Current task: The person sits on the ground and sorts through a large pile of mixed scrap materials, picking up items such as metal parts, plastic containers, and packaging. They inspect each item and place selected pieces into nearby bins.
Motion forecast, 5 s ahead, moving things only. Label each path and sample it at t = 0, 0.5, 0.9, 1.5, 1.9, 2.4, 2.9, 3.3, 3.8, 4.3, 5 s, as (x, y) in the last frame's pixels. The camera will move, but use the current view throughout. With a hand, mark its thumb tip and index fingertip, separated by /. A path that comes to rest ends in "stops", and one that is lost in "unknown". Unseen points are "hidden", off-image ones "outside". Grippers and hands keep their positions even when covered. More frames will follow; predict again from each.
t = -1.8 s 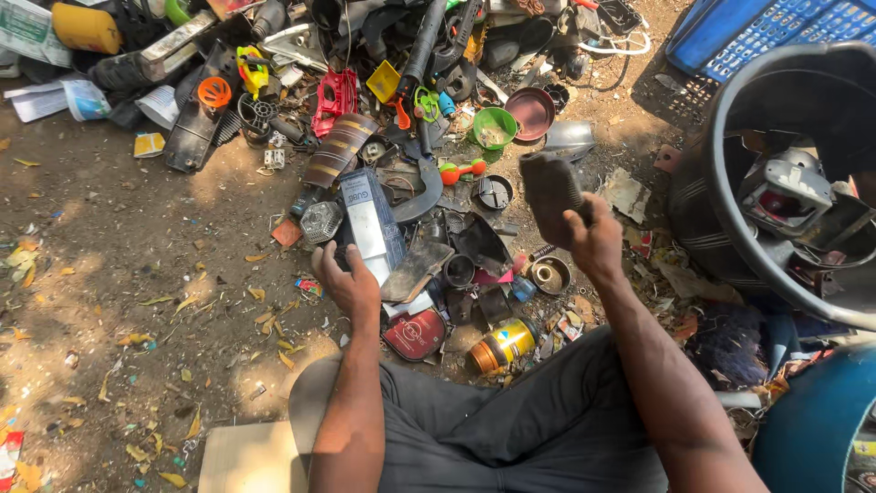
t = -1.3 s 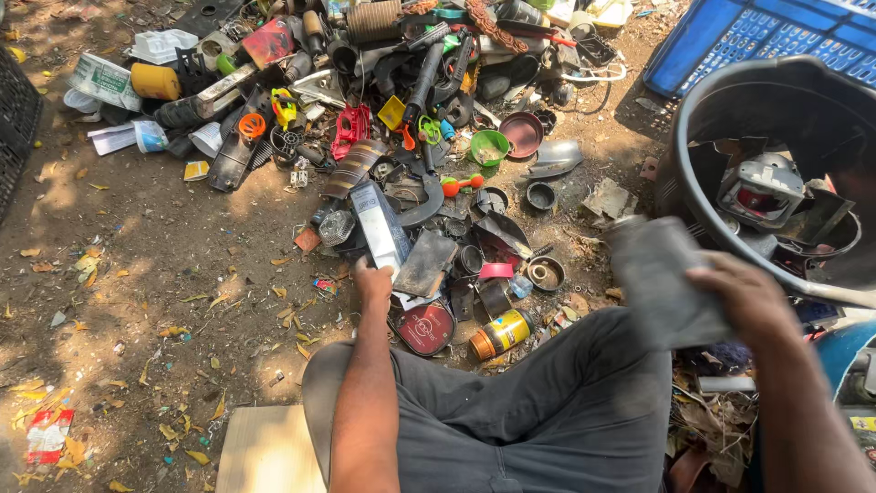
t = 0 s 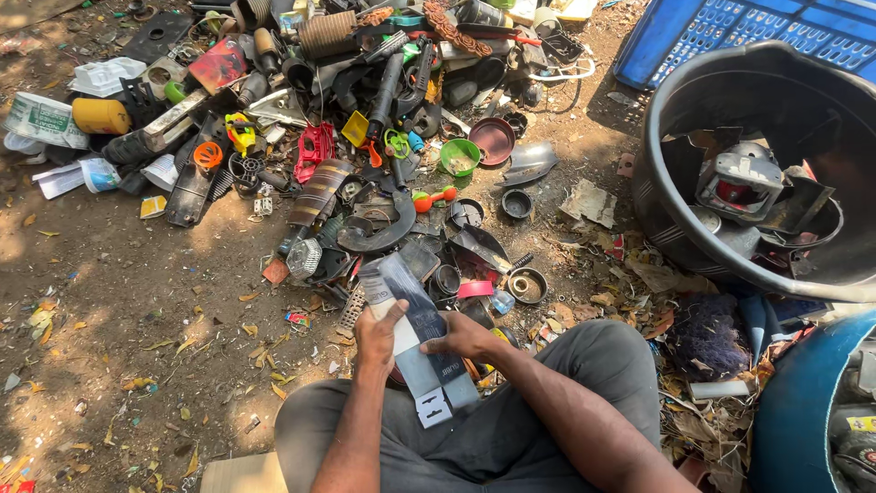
long blue and white plastic packaging: (416, 337) (286, 323) (351, 317) (413, 315) (413, 301) (403, 281) (462, 231) (432, 292) (440, 249) (477, 200) (414, 268)
dark flat rectangular plate: (419, 260) (419, 260) (398, 271) (445, 287) (443, 282) (455, 282) (475, 270) (460, 316) (464, 284) (483, 237) (446, 297)
red labelled plastic lid: (405, 351) (405, 351) (405, 351) (405, 351) (402, 339) (399, 323) (396, 306) (409, 330) hidden hidden hidden
grey hook-shaped plastic piece: (393, 231) (393, 231) (393, 231) (393, 231) (393, 231) (393, 231) (393, 231) (393, 231) (393, 231) (412, 209) (386, 274)
left hand: (403, 305)/(395, 300) (269, 310)/(264, 306) (345, 297)/(308, 297) (399, 300)/(369, 282) (417, 307)/(380, 297) (384, 297)/(372, 278) (364, 289)/(353, 277) (396, 287)/(396, 276) (389, 274)/(390, 267) (401, 248)/(398, 222) (398, 300)/(405, 290)
right hand: (424, 352)/(424, 337) (470, 260)/(478, 250) (413, 309)/(394, 290) (442, 272)/(448, 251) (440, 283)/(453, 240) (463, 265)/(460, 263) (479, 253)/(492, 242) (453, 295)/(460, 268) (460, 272)/(461, 263) (482, 226)/(488, 218) (441, 283)/(436, 271)

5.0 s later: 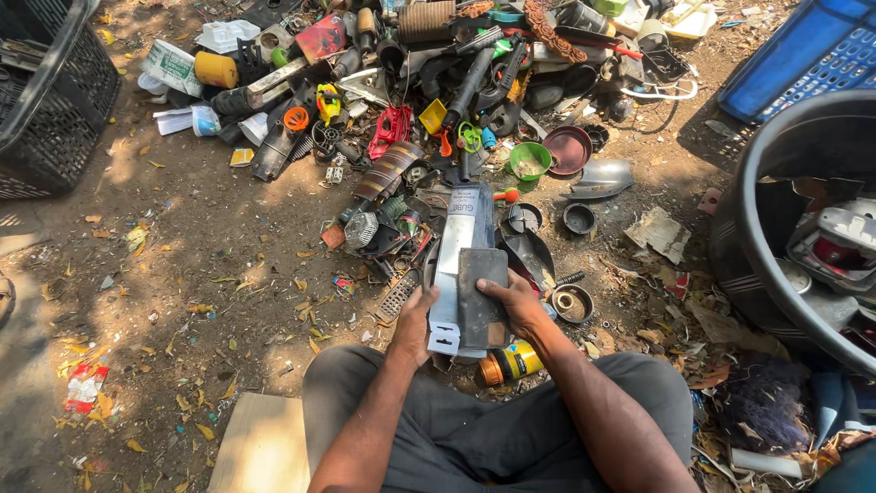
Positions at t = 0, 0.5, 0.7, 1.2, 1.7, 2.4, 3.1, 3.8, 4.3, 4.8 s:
long blue and white plastic packaging: (458, 263) (440, 255) (432, 271) (420, 267) (411, 272) (360, 259) (434, 260) (413, 268) (400, 266) (504, 301)
dark flat rectangular plate: (483, 299) (478, 297) (469, 308) (492, 282) (503, 289) stops
grey hook-shaped plastic piece: (430, 263) (384, 262) (388, 295) hidden hidden hidden hidden hidden hidden hidden
black curved plastic shard: (530, 256) (530, 256) (530, 256) (530, 256) (516, 254) (541, 255) (457, 290) (789, 415) outside hidden
left hand: (436, 290)/(445, 283) (410, 288)/(401, 277) (404, 281)/(433, 280) (425, 291)/(427, 283) (409, 298)/(416, 284) (375, 281)/(370, 286) (437, 295)/(437, 296) (418, 300)/(414, 289) (410, 301)/(412, 296) (491, 330)/(489, 310)
right hand: (481, 283)/(479, 271) (481, 287)/(481, 272) (476, 292)/(472, 275) (502, 275)/(501, 267) (507, 275)/(527, 242) (560, 254)/(580, 243) (479, 314)/(486, 291) (758, 428)/(753, 426) outside (504, 336)/(508, 309)

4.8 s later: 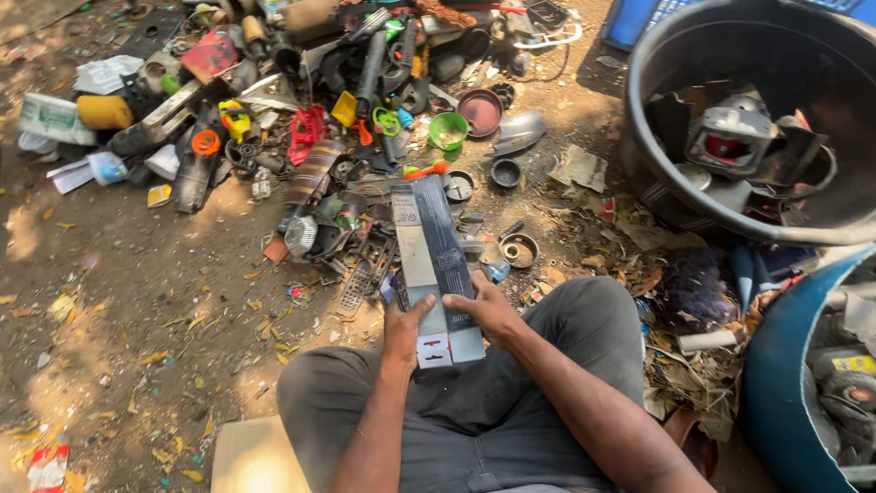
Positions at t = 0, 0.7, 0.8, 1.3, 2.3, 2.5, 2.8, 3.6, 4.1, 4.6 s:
long blue and white plastic packaging: (435, 270) (479, 233) (487, 239) (486, 230) (443, 254) (434, 256) (405, 251) (276, 247) (229, 341) (286, 267)
grey hook-shaped plastic piece: hidden (368, 277) (368, 274) (248, 278) hidden hidden hidden hidden hidden hidden
left hand: (431, 300)/(426, 283) (366, 277)/(364, 263) (359, 279)/(359, 263) (256, 300)/(250, 290) (400, 284)/(411, 278) (429, 298)/(426, 289) (406, 305)/(405, 297) (310, 292)/(306, 292) (237, 376)/(229, 370) (314, 313)/(310, 307)
right hand: (442, 301)/(441, 275) (485, 265)/(481, 248) (489, 263)/(484, 248) (482, 260)/(475, 246) (448, 273)/(440, 268) (440, 292)/(440, 276) (437, 312)/(431, 278) (443, 274)/(433, 250) (439, 290)/(436, 271) (373, 301)/(359, 297)

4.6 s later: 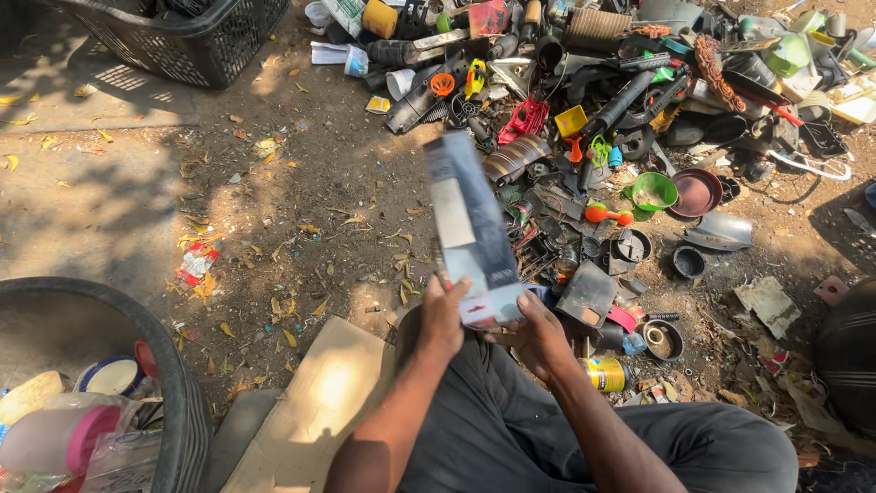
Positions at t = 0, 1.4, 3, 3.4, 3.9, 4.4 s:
long blue and white plastic packaging: (472, 229) (301, 152) (317, 196) stops
dark flat rectangular plate: (587, 294) (587, 294) (587, 294) (587, 294) (587, 294) (561, 261)
large grey plastic basin: hidden outside (18, 194) (128, 157) (215, 173) (218, 177)
left hand: (466, 279)/(463, 272) (218, 267)/(180, 273) (274, 290)/(244, 302) (278, 296)/(243, 305) (269, 294)/(234, 304) (284, 290)/(235, 287)
right hand: (526, 304)/(510, 291) (350, 151)/(355, 147) (204, 233)/(197, 232) (267, 233)/(258, 214) (354, 231)/(347, 224) (570, 266)/(583, 240)

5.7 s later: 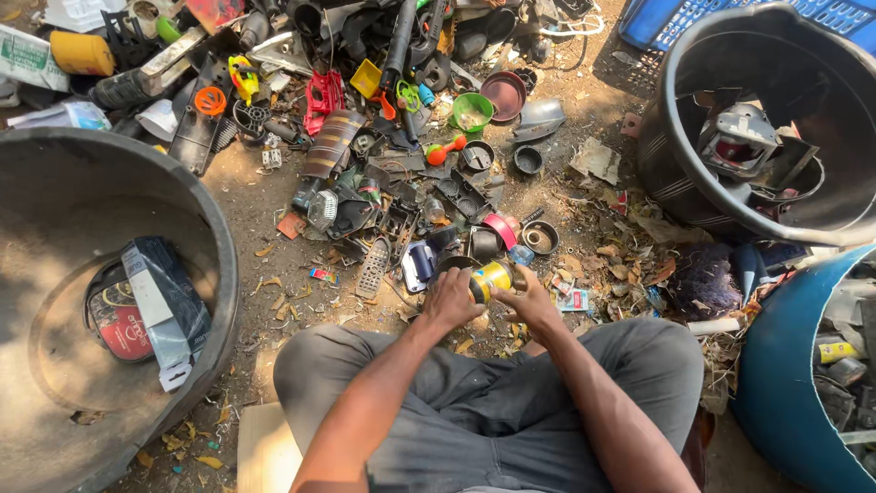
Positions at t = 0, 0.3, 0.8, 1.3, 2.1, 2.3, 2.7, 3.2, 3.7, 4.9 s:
yellow bottle with orange cap: (490, 281) (566, 275) hidden hidden hidden outside outside hidden hidden hidden
pink plastic cap: (500, 229) (500, 229) (500, 229) (507, 223) (505, 224) (505, 224) (505, 224) (495, 226) (355, 238) (99, 245)
cream plastic piece: hidden hidden (491, 250) (491, 250) (491, 250) (491, 250) (504, 259) (423, 289) (383, 267) (63, 363)
small black plastic cup: (483, 244) (483, 244) (480, 249) (442, 263) hidden hidden hidden hidden hidden hidden
curved dark plastic strip: hidden hidden hidden (475, 278) (461, 293) (496, 293) hidden hidden hidden hidden
black moulded plastic bracket: (463, 196) (463, 196) (463, 196) (463, 196) (463, 196) (463, 196) (463, 196) (463, 196) (463, 196) (431, 236)
left hand: (474, 307)/(465, 275) (498, 303)/(479, 257) (489, 264)/(467, 226) (451, 275)/(426, 241) (457, 266)/(450, 271) (481, 279)/(475, 272) (491, 243)/(499, 217) (404, 274)/(400, 262) (355, 253)/(362, 242) (418, 247)/(428, 242)
right hand: (502, 288)/(518, 265) (573, 277)/(594, 250) unknown

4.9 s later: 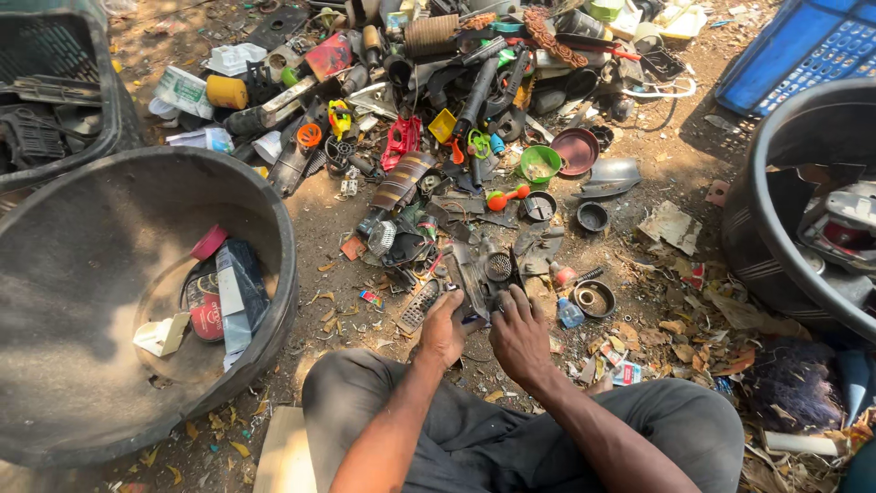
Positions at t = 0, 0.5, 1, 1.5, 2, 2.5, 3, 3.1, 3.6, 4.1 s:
black moulded plastic bracket: (469, 283) (379, 277) outside hidden hidden hidden hidden hidden hidden hidden
black ribbed plastic part: hidden hidden hidden (395, 252) (395, 252) (476, 313) (495, 312) (500, 312) (486, 331) (515, 283)
small grey square plate: hidden hidden hidden hidden hidden hidden hidden hidden (422, 328) (419, 284)
left hand: (457, 292)/(468, 289) (412, 274)/(402, 269) (233, 194)/(233, 190) (396, 272)/(383, 267) (418, 305)/(413, 283) (411, 267)/(406, 263) (404, 245)/(401, 213) (404, 251)/(397, 215) (404, 314)/(410, 298) (433, 349)/(438, 347)
right hand: (493, 327)/(495, 309) (476, 339)/(481, 314) (487, 321)/(490, 296) (534, 279)/(541, 265) (517, 295)/(521, 279) (494, 315)/(496, 297) (509, 301)/(506, 291) (512, 296)/(509, 292) (501, 326)/(510, 312) (522, 297)/(525, 289)

